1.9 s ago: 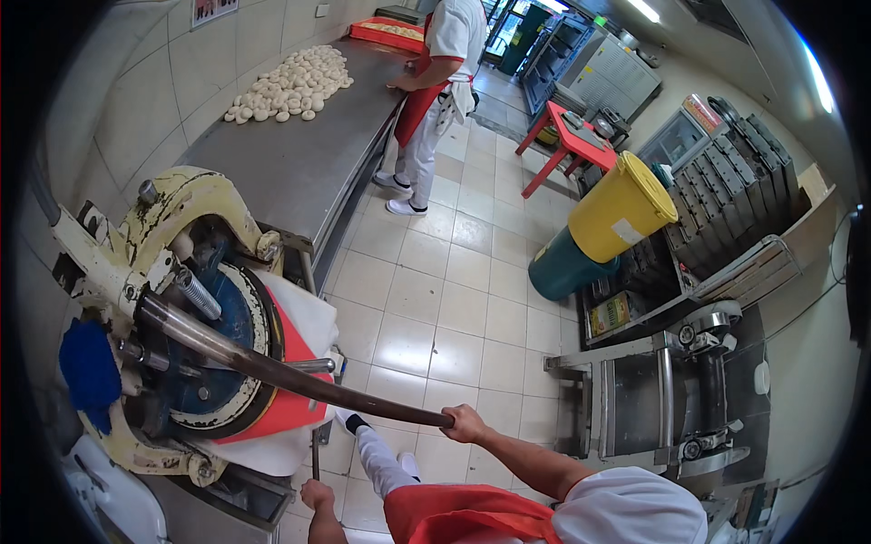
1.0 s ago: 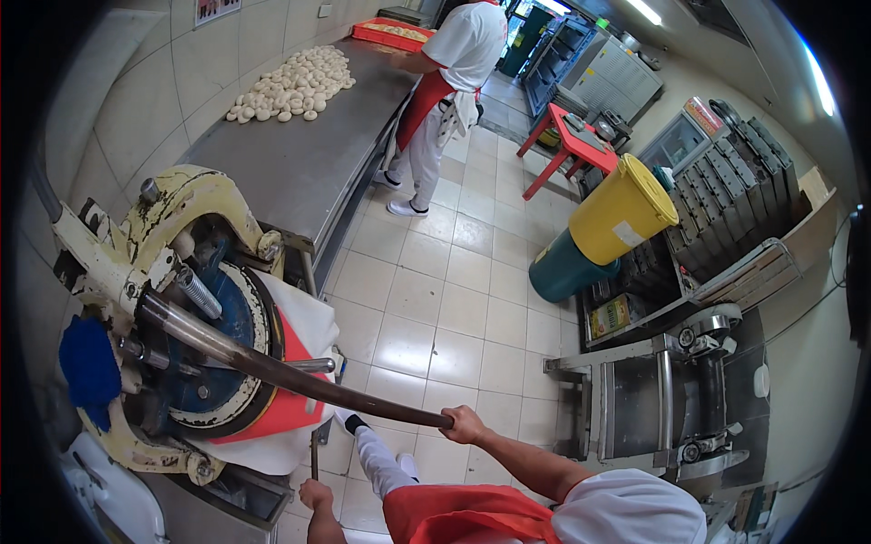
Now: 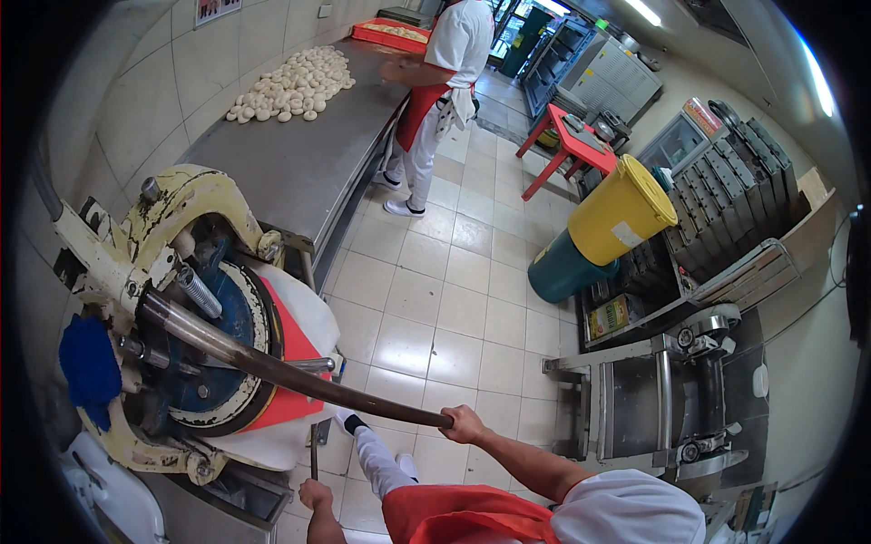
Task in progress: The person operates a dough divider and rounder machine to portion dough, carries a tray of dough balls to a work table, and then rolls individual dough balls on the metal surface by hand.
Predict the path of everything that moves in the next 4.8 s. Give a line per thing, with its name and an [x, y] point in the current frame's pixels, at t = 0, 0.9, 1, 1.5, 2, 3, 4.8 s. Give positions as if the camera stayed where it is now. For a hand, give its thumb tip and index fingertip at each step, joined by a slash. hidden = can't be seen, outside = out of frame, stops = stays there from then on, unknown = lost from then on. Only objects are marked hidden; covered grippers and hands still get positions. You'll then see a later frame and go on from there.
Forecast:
long metal press lever: [293, 379] [293, 378] [293, 378] [293, 378] [293, 377] [294, 379] [344, 330]
right hand: [439, 426]/[446, 422] [441, 428]/[447, 423] [441, 428]/[447, 423] [440, 427]/[446, 422] [441, 428]/[448, 423] [439, 429]/[447, 424] [482, 427]/[496, 422]

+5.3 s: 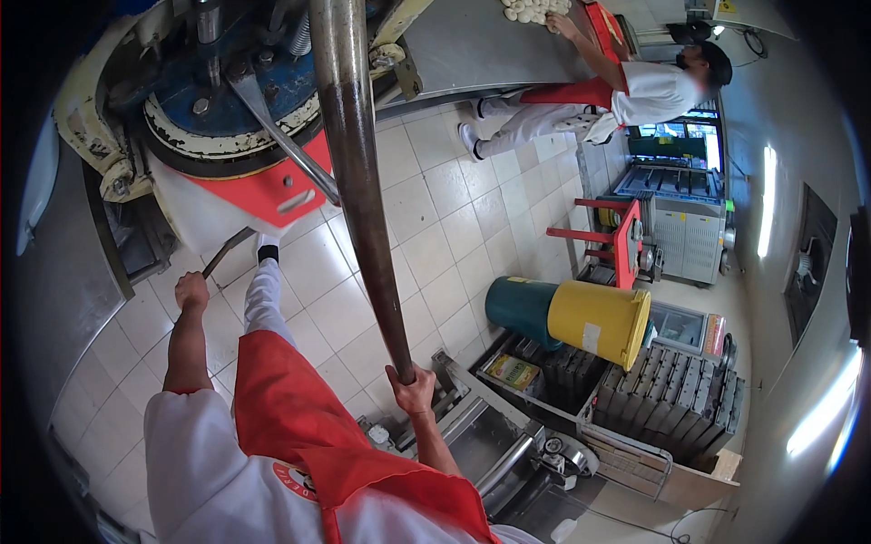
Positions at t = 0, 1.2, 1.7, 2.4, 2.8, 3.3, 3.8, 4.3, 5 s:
short lever with black knob: [219, 254] [242, 252] stops
red dough divider plate: [272, 188] [272, 188] [262, 196] [348, 222] [499, 220] [603, 31] outside [548, 68] [426, 222]
batch of round dough balls: hidden hidden hidden [313, 206] [428, 186] [516, 24] outside stops
right hand: [387, 368]/[400, 372] [647, 440]/[630, 443] [306, 181]/[290, 188] [442, 282]/[439, 277] [531, 292]/[539, 281] [606, 129]/[610, 130] [561, 39]/[549, 26] [567, 137]/[565, 129] [465, 249]/[470, 236]

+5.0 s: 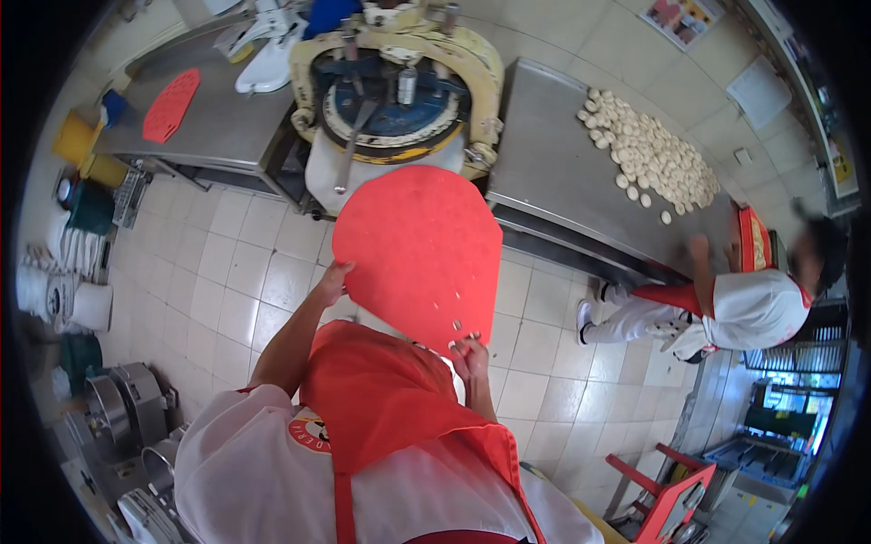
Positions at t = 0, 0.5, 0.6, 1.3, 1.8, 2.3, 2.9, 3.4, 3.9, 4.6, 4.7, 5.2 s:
red dough divider plate: [418, 254] [370, 186] [349, 179] [334, 147] stops
red dough divider plate: [171, 105] [171, 105] [171, 105] [171, 105] [162, 96] [172, 130] [162, 177] [305, 236] [368, 190] [376, 184] [377, 181] [417, 167]
left hand: [354, 263]/[356, 257] [297, 302]/[301, 293] [253, 323]/[254, 316] [209, 285]/[212, 281] [163, 238]/[167, 242] [160, 213]/[166, 218] [193, 166]/[211, 178] [307, 184]/[315, 190] [346, 155]/[341, 157] [322, 150]/[323, 148] [319, 141]/[321, 142] [314, 120]/[312, 125]
right hand: [462, 340]/[473, 332] [391, 219]/[396, 215] [383, 207]/[388, 203] [373, 216]/[367, 226] [173, 145]/[178, 135] [180, 184]/[180, 177] [143, 246]/[144, 243] [278, 331]/[273, 325] [383, 228]/[385, 228] [386, 247]/[381, 259] [389, 247]/[388, 266] [399, 239]/[403, 248]

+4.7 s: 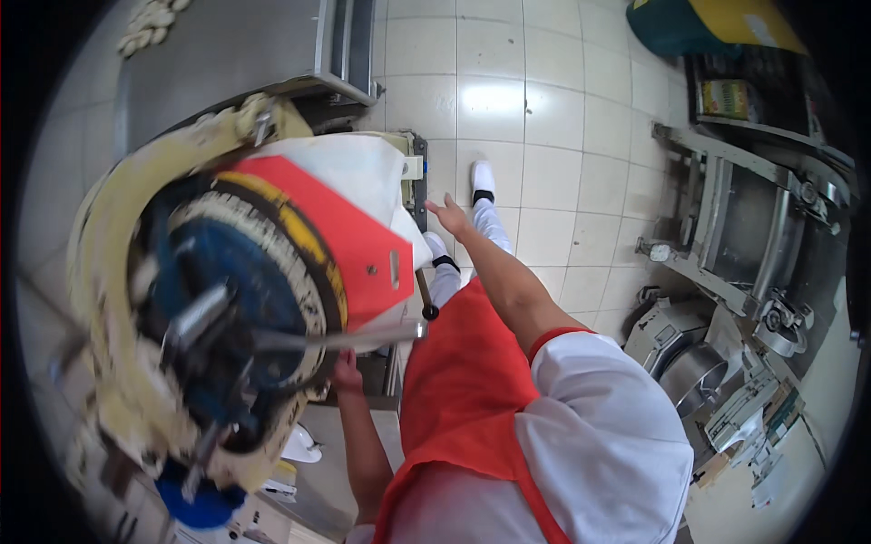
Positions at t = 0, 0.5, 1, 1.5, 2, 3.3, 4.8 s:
red dough divider plate: [357, 261] [316, 222] [316, 222] [316, 222] hidden hidden hidden
left hand: [333, 345]/[333, 341] [315, 370]/[321, 366] [484, 288]/[473, 283] [527, 135]/[504, 117] [502, 15]/[476, 12] outside unknown
right hand: [427, 200]/[448, 191] [404, 186]/[411, 177] [493, 170]/[492, 156] [572, 175]/[560, 166] [552, 60]/[556, 63] outside unknown

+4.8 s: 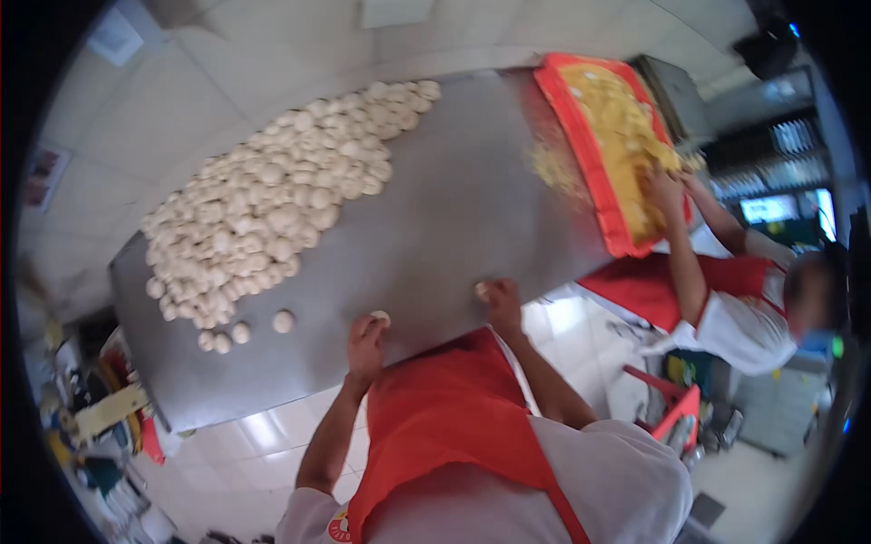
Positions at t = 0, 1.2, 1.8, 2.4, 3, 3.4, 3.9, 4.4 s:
small dough piece: [380, 320] [507, 261] hidden hidden hidden hidden hidden hidden
small dough piece: [483, 290] [515, 277] hidden hidden hidden hidden hidden hidden
small dough piece: hidden hidden [336, 187] [386, 323] [410, 246] [608, 187] hidden hidden
small dough piece: hidden hidden [375, 181] [479, 291] [457, 216] [605, 206] [632, 162] [632, 162]
small dough piece: hidden hidden hidden hidden hidden hidden [390, 214] [394, 306]
small dough piece: hidden hidden hidden hidden hidden [432, 90] [453, 88] [492, 279]
left hand: [382, 332]/[383, 320] [474, 266]/[464, 240] [343, 190]/[334, 186] [413, 334]/[402, 306] [425, 253]/[411, 222] [431, 150]/[412, 119] [399, 225]/[388, 209] [420, 323]/[408, 290]
right hand: [481, 293]/[481, 281] [542, 254]/[515, 244] [369, 181]/[377, 173] [471, 299]/[483, 274] [450, 211]/[468, 194] [638, 216]/[613, 189] [443, 90]/[448, 97] [472, 298]/[494, 270]

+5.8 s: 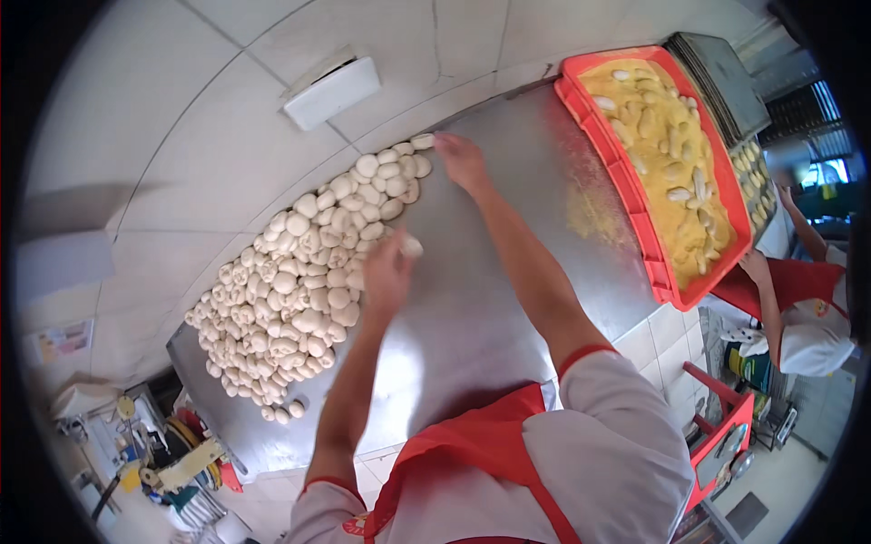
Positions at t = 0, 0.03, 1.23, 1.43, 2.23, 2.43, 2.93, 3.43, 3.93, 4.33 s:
small dough piece: [410, 248] [411, 269] [438, 335] [475, 332] hidden hidden hidden hidden hidden hidden
small dough piece: [423, 140] [414, 145] [472, 276] [500, 327] hidden hidden hidden hidden hidden hidden
small dough piece: hidden hidden hidden hidden [376, 333] [392, 378] [424, 366] [443, 314] [666, 195] hidden
small dough piece: hidden hidden [401, 183] [401, 183] [387, 167] [396, 179] [493, 349] [467, 287] [688, 195] hidden
small dough piece: hidden hidden hidden hidden hidden hidden hidden hidden [380, 189] [353, 292]
left hand: [393, 260]/[391, 241] [403, 277]/[402, 259] [449, 335]/[427, 309] [481, 348]/[467, 324] [389, 316]/[381, 322] [410, 367]/[398, 364] [457, 372]/[436, 340] [458, 317]/[433, 290] [389, 194]/[396, 173] [349, 292]/[349, 282]
right hand: [437, 153]/[441, 142] [416, 146]/[424, 134] [459, 272]/[478, 244] [498, 322]/[492, 315] [384, 179]/[390, 166] [412, 180]/[417, 169] [476, 345]/[488, 313] [459, 275]/[479, 247] [670, 225]/[647, 200] [402, 194]/[392, 182]

